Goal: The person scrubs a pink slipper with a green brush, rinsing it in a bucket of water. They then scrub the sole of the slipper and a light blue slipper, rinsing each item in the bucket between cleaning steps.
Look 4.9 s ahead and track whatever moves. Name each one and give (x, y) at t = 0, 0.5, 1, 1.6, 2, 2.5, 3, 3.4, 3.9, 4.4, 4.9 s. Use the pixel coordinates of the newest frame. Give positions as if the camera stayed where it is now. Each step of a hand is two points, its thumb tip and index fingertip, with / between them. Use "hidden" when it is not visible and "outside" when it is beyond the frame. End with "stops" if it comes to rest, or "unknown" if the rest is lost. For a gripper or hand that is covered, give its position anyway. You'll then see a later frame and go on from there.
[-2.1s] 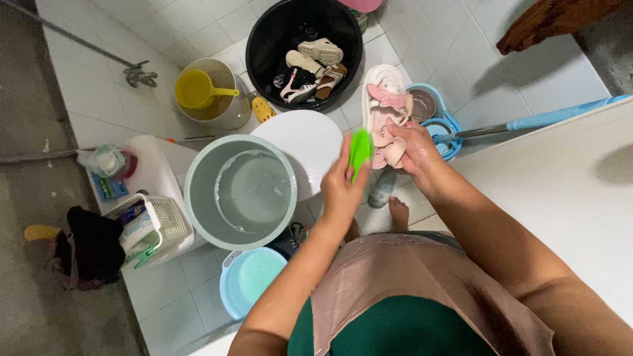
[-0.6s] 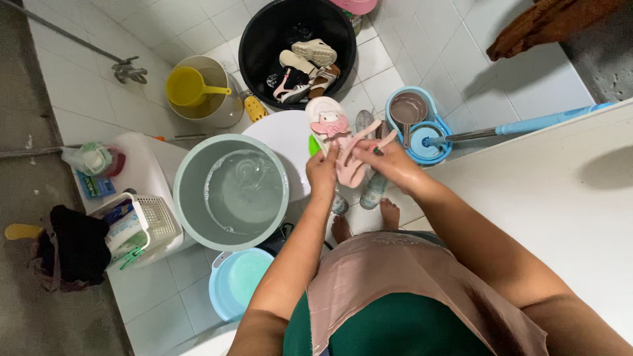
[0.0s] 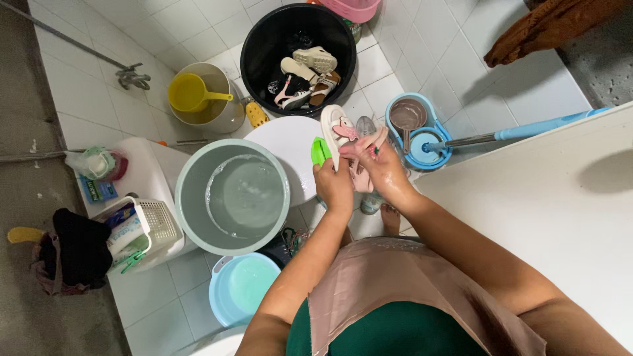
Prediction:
pink cartoon sandal: (346, 145) (354, 152) (354, 163) (362, 145) (353, 146) (372, 183) (373, 186) (367, 193) (369, 194) (377, 193) (375, 178)
green scrub brush: (319, 151) (317, 149) (369, 173) (359, 162) (370, 164) (363, 145) (364, 134) (345, 114) (361, 126) (353, 124) (329, 153)
left hand: (343, 155)/(339, 160) (334, 156)/(325, 147) (376, 182)/(362, 152) (368, 170)/(351, 143) (380, 174)/(364, 143) (374, 149)/(358, 122) (373, 145)/(353, 122) (355, 123)/(334, 104) (369, 134)/(351, 105) (362, 132)/(344, 104) (339, 160)/(317, 142)
right hand: (359, 147)/(353, 148) (380, 135)/(359, 142) (386, 139)/(367, 135) (383, 133)/(364, 130) (374, 125)/(355, 120) (377, 126)/(353, 123) (392, 115)/(351, 118) (373, 143)/(345, 157) (371, 134)/(354, 154) (367, 140)/(356, 159) (378, 144)/(359, 143)

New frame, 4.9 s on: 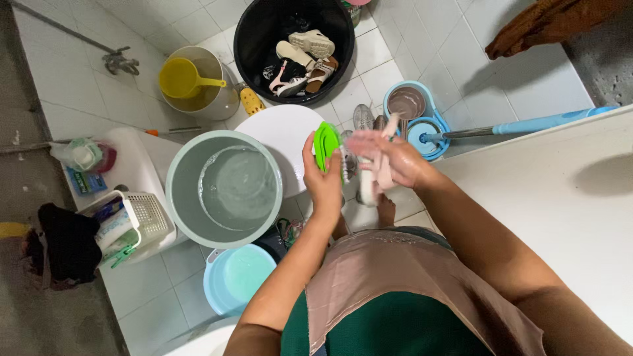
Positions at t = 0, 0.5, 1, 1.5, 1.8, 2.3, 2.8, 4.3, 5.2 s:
pink cartoon sandal: (373, 170) (380, 176) (368, 188) (379, 181) (369, 170) (354, 141) (380, 178) (359, 167) (363, 166)
green scrub brush: (326, 144) (366, 139) (358, 85) (358, 103) (328, 161) (346, 169) (341, 187) hidden (335, 185)
left hand: (337, 152)/(314, 134) (375, 148)/(352, 121) (368, 100)/(346, 74) (368, 115)/(342, 84) (354, 167)/(341, 166) (351, 159)/(352, 152) (337, 168)/(345, 169) (332, 143)/(328, 124) (334, 145)/(335, 140)
right hand: (377, 135)/(357, 134) (389, 104)/(368, 94) (383, 125)/(356, 145) (375, 119)/(362, 145) (387, 107)/(352, 113) (357, 111)/(352, 90) (354, 150)/(343, 115) (350, 129)/(351, 126) (359, 111)/(359, 103)

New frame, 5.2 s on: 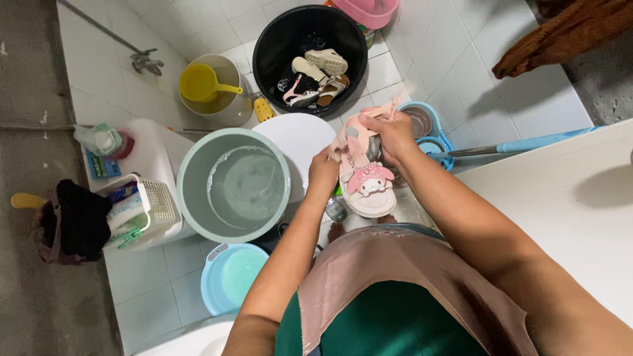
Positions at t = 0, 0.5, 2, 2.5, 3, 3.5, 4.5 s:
pink cartoon sandal: (365, 173) (361, 175) (368, 180) (336, 177) (343, 189) (352, 194) (356, 181)
green scrub brush: (337, 190) (335, 192) (330, 127) (327, 120) (345, 129) (349, 135) (337, 144)
left hand: (338, 151)/(339, 148) (337, 155)/(342, 151) (360, 158)/(347, 140) (336, 133)/(328, 143) (345, 127)/(347, 151) (354, 153)/(354, 153) (354, 153)/(352, 147)
right hand: (364, 120)/(364, 112) (393, 93)/(391, 92) (366, 128)/(368, 131) (397, 111)/(403, 91) (360, 153)/(365, 148) (360, 152)/(362, 145) (350, 127)/(350, 130)

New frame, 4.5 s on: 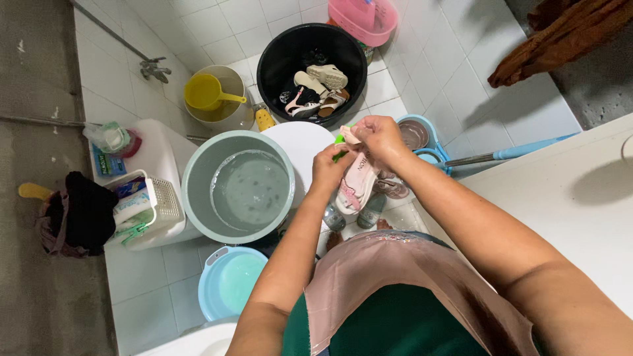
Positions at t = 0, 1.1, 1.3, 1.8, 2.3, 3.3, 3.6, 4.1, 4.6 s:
pink cartoon sandal: (357, 181) (362, 183) (357, 181) (358, 181) (357, 181) (355, 181) (351, 199) (336, 177) (322, 170)
green scrub brush: (339, 145) (338, 126) (331, 126) (330, 126) (333, 124) (341, 137) (337, 156) (320, 144) (304, 140)
left hand: (356, 154)/(353, 149) (351, 143)/(343, 139) (348, 148)/(339, 139) (344, 143)/(342, 142) (348, 141)/(346, 140) (336, 136)/(335, 138) (331, 152)/(331, 149) (238, 190)/(248, 186) (250, 155)/(259, 151)
right hand: (352, 129)/(352, 132) (359, 148)/(356, 139) (358, 146)/(356, 139) (358, 147)/(356, 142) (351, 149)/(350, 140) (348, 167)/(360, 127) (347, 182)/(344, 153) (335, 171)/(330, 148) (322, 164)/(316, 146)

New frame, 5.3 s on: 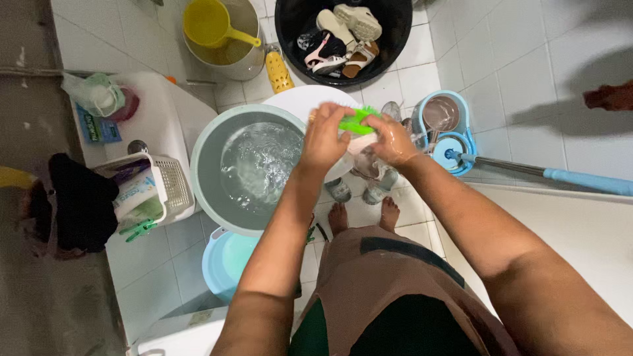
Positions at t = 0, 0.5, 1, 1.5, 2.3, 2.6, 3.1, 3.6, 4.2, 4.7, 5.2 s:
pink cartoon sandal: (366, 158) (386, 161) (380, 158) (379, 158) (372, 177) (373, 181) (387, 176) (383, 185) (384, 186) (390, 183) (393, 178)
green scrub brush: (358, 122) (336, 114) (346, 165) (350, 165) (337, 179) (341, 183) (351, 176) (357, 178) (367, 182) (385, 134) (386, 128)
left hand: (353, 136)/(355, 116) (339, 124)/(327, 120) (338, 136)/(341, 138) (348, 130)/(353, 133) (341, 143)/(352, 149) (348, 146)/(357, 151) (364, 142)/(367, 152) (361, 132)/(368, 142) (364, 140)/(372, 152) (369, 135)/(374, 147) (377, 142)/(378, 146)
right hand: (364, 150)/(359, 131) (407, 138)/(410, 98) (401, 174)/(405, 155) (380, 166)/(381, 144) (384, 181)/(381, 166) (377, 183)/(377, 171) (389, 156)/(390, 144) (364, 185)/(378, 146) (379, 169)/(384, 149) (402, 175)/(392, 140) (411, 163)/(406, 146)

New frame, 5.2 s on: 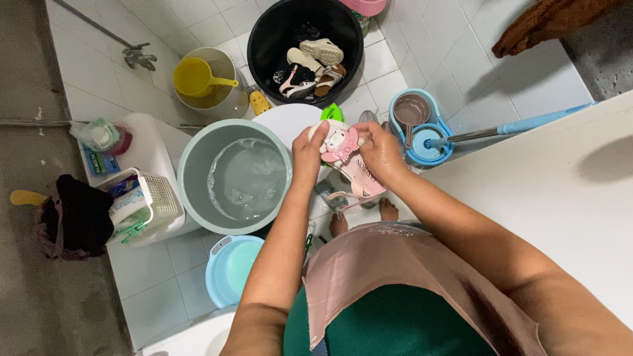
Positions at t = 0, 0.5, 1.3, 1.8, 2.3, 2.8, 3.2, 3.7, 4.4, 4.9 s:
pink cartoon sandal: (348, 158) (336, 162) (370, 153) (366, 147) (368, 152) (372, 148) (369, 140) (367, 138) (366, 144) (372, 143)
green scrub brush: (332, 115) (329, 111) (358, 127) (340, 109) (365, 135) (365, 122) (341, 123) (323, 121) (328, 119) (338, 126)
left hand: (325, 127)/(331, 133) (316, 128)/(324, 122) (366, 140)/(348, 132) (351, 114)/(336, 124) (364, 138)/(350, 136) (363, 134)/(352, 137) (352, 131)/(338, 139) (331, 128)/(326, 136) (345, 135)/(332, 130) (350, 142)/(337, 133)
right hand: (362, 143)/(355, 129) (350, 174)/(336, 153) (367, 161)/(359, 143) (368, 164)/(360, 141) (361, 154)/(358, 137) (364, 149)/(363, 138) (367, 158)/(367, 120) (366, 156)/(365, 122) (355, 148)/(356, 134) (360, 147)/(361, 139)

